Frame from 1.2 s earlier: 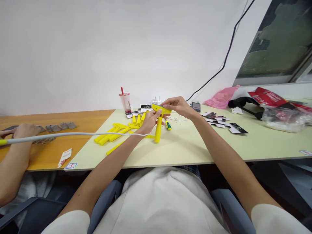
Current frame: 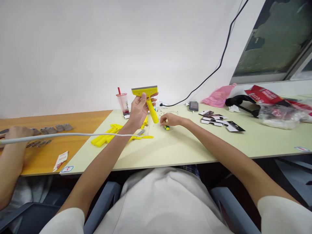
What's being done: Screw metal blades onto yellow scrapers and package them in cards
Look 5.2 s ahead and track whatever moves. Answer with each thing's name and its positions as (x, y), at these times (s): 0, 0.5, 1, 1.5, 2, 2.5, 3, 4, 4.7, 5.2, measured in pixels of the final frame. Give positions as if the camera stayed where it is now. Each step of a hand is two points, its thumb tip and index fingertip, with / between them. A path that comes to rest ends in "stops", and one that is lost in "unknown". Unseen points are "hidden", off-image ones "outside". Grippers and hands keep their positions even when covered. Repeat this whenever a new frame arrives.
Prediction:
yellow scraper with metal blade: (149, 101) (147, 107) (144, 109) (146, 111) (148, 116) (153, 126) (155, 129) stops
left hand: (147, 89)/(151, 91) (145, 95)/(149, 96) (142, 98)/(145, 99) (143, 101)/(147, 101) (148, 104)/(152, 106) (155, 116)/(158, 117) (158, 119)/(160, 121) stops
right hand: (161, 125)/(162, 124) (160, 125)/(160, 126) (155, 125)/(154, 125) (154, 125)/(155, 125) (156, 119)/(156, 119) (152, 111)/(154, 112) (152, 118)/(155, 117) (151, 120)/(156, 118) (153, 119)/(158, 117) (152, 117)/(158, 116)

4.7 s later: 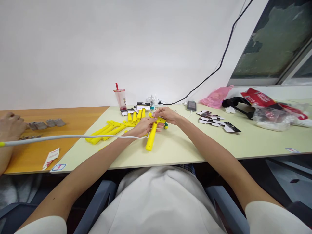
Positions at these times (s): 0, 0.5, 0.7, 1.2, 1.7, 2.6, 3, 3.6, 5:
yellow scraper with metal blade: (154, 128) (154, 127) (152, 125) (152, 122) (154, 123) (154, 128) (155, 129) (155, 129) (156, 113)
left hand: (158, 119)/(160, 121) (158, 118)/(160, 120) (155, 114)/(159, 115) (153, 110)/(157, 111) (156, 110)/(159, 113) (157, 118)/(159, 119) (158, 119)/(160, 120) (159, 120)/(161, 121) (158, 122)/(164, 110)
right hand: (152, 116)/(157, 115) (151, 115)/(157, 114) (164, 102)/(168, 105) (174, 118)/(178, 119) (174, 124)/(178, 123) (162, 114)/(164, 117) (158, 119)/(162, 120) (159, 121)/(163, 119) (160, 104)/(169, 112)

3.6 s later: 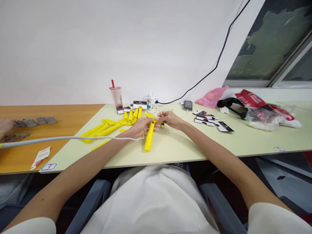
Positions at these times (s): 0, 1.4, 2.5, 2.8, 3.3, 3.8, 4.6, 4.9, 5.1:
yellow scraper with metal blade: (151, 128) (152, 112) (149, 109) (149, 114) (148, 119) (147, 122) (145, 113) (147, 115) (149, 115)
left hand: (155, 119)/(157, 120) (154, 121)/(160, 109) (146, 115)/(150, 96) (150, 115)/(151, 102) (152, 117)/(151, 107) (151, 117)/(150, 110) (146, 113)/(146, 100) (146, 119)/(151, 99) (147, 118)/(151, 101)
right hand: (155, 120)/(159, 118) (156, 103)/(165, 111) (171, 90)/(169, 95) (166, 92)/(166, 95) (156, 105)/(155, 107) (154, 108)/(155, 109) (165, 142)/(165, 137) (163, 141)/(164, 140) (160, 134)/(162, 133)

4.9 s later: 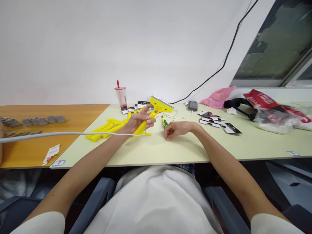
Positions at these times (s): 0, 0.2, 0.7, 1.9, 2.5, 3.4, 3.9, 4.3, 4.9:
yellow scraper with metal blade: (152, 115) (153, 115) (156, 123) (155, 121) (150, 118) (155, 125) (157, 127) (157, 128) (158, 131)
green and yellow screwdriver: (165, 122) (165, 122) (165, 122) (165, 122) (165, 124) (181, 99) (176, 103) (175, 104) (169, 108)
left hand: (150, 119)/(156, 100) (151, 118)/(156, 101) (159, 121)/(162, 110) (157, 119)/(158, 110) (152, 115)/(151, 106) (159, 124)/(164, 116) (160, 126)/(165, 119) (160, 126)/(165, 120) (162, 130)/(165, 123)
right hand: (167, 142)/(168, 140) (164, 134)/(166, 133) (164, 113)/(166, 112) (168, 111)/(166, 109) (170, 126)/(159, 125) (184, 96)/(190, 82) (175, 102)/(181, 88) (174, 104)/(180, 89) (169, 109)/(169, 96)

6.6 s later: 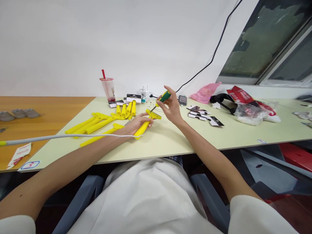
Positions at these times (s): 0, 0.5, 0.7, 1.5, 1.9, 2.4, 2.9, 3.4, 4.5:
yellow scraper with metal blade: (147, 122) (147, 122) (147, 122) (142, 115) (141, 114) (140, 120) (141, 120) (140, 120) (139, 116)
green and yellow screwdriver: (162, 100) (162, 99) (163, 100) (159, 94) (157, 88) (155, 95) (156, 96) (157, 96) (165, 93)
left hand: (151, 120)/(152, 113) (152, 120)/(152, 113) (152, 120)/(151, 112) (147, 112)/(142, 104) (146, 111)/(140, 102) (145, 116)/(140, 109) (146, 117)/(141, 109) (146, 117)/(143, 109) (145, 114)/(139, 105)
right hand: (159, 102)/(166, 82) (161, 102)/(168, 81) (162, 100)/(167, 81) (158, 96)/(160, 79) (156, 90)/(159, 70) (154, 97)/(159, 79) (154, 98)/(159, 81) (152, 100)/(159, 82) (161, 93)/(171, 81)

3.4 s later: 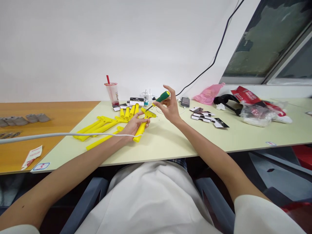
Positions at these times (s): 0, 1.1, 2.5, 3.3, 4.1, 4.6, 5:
yellow scraper with metal blade: (143, 123) (142, 119) (141, 117) (142, 122) stops
green and yellow screwdriver: (159, 99) (167, 97) (170, 100) (164, 100) stops
left hand: (149, 120)/(145, 112) (148, 117)/(142, 109) (145, 114)/(143, 105) (145, 118)/(143, 112) (145, 117)/(145, 111) (145, 118)/(143, 112) (145, 118)/(143, 112)
right hand: (155, 103)/(161, 86) (163, 96)/(173, 84) (165, 97)/(174, 92) (160, 99)/(168, 88) stops

